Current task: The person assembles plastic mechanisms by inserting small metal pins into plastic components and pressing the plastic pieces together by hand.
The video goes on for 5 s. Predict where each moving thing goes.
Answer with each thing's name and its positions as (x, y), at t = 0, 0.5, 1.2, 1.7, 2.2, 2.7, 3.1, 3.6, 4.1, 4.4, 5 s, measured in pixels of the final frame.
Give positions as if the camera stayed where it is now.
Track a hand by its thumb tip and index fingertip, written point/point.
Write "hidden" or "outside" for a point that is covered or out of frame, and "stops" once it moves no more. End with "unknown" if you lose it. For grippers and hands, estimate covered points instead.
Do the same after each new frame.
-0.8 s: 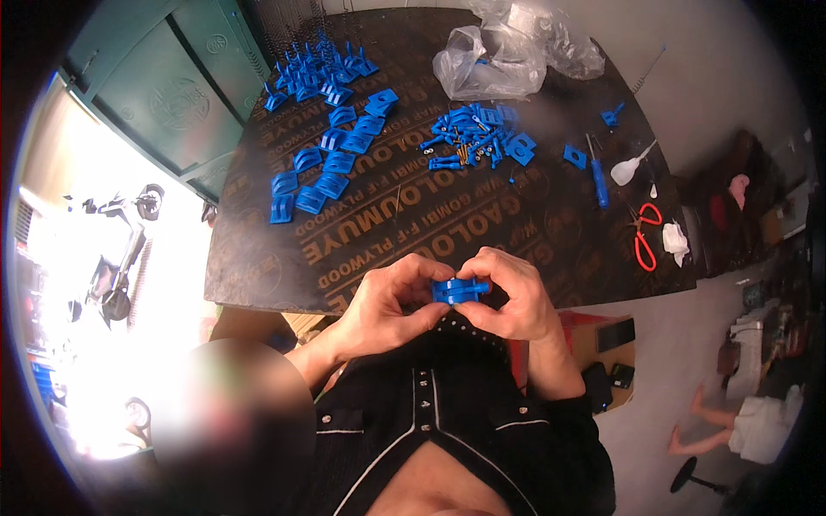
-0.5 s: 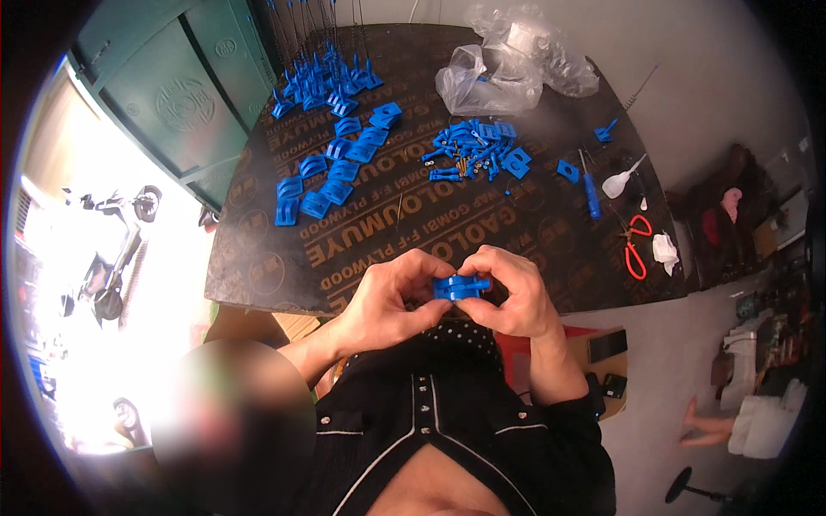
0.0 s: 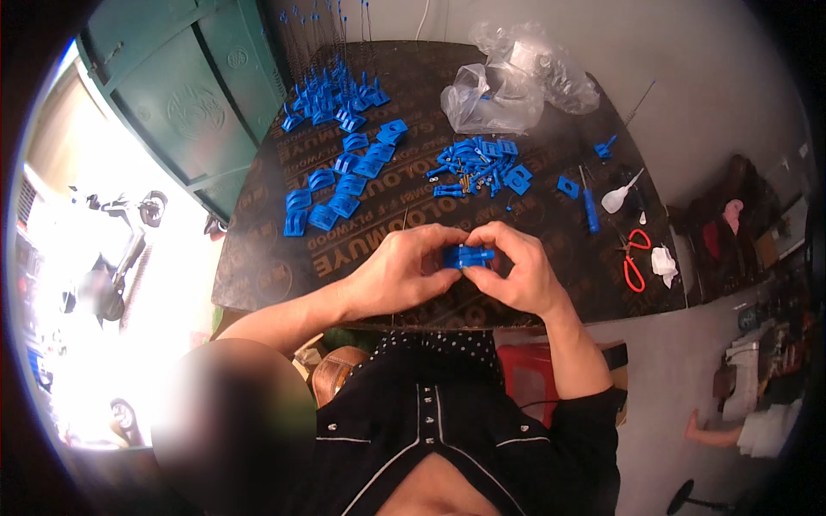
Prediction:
blue plastic clip assembly: (469, 257) (445, 208) (447, 228) (443, 236) (444, 233) (445, 235) (445, 237) (442, 238) (445, 231) (444, 226) (443, 222)
left hand: (454, 274)/(464, 237) (432, 224)/(440, 200) (430, 221)/(441, 226) (430, 226)/(437, 232) (431, 225)/(441, 229) (430, 224)/(439, 229) (430, 220)/(437, 234) (427, 222)/(441, 235) (431, 223)/(443, 225) (438, 240)/(443, 217) (437, 239)/(437, 218)
right hand: (469, 268)/(473, 243) (447, 221)/(446, 200) (452, 239)/(450, 215) (446, 246)/(446, 223) (446, 244)/(447, 220) (448, 245)/(447, 221) (449, 246)/(446, 223) (449, 248)/(444, 224) (448, 241)/(447, 219) (450, 238)/(448, 216) (452, 238)/(451, 210)

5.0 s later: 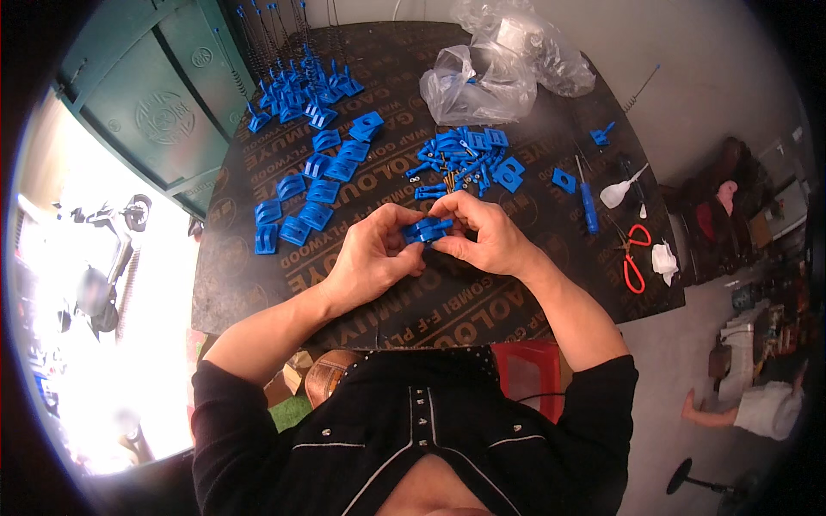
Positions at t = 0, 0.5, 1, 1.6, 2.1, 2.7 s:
blue plastic clip assembly: (427, 230) (422, 223) (421, 223) (418, 217) (403, 200) (405, 199)
left hand: (421, 249)/(420, 224) (417, 240)/(417, 218) (415, 239)/(415, 216) (414, 235)/(414, 213) (397, 216)/(395, 196) (401, 211)/(401, 197)
right hand: (437, 247)/(435, 215) (439, 243)/(428, 207) (428, 249)/(429, 204) (432, 235)/(433, 198) (525, 197)/(534, 183) (581, 207)/(595, 207)

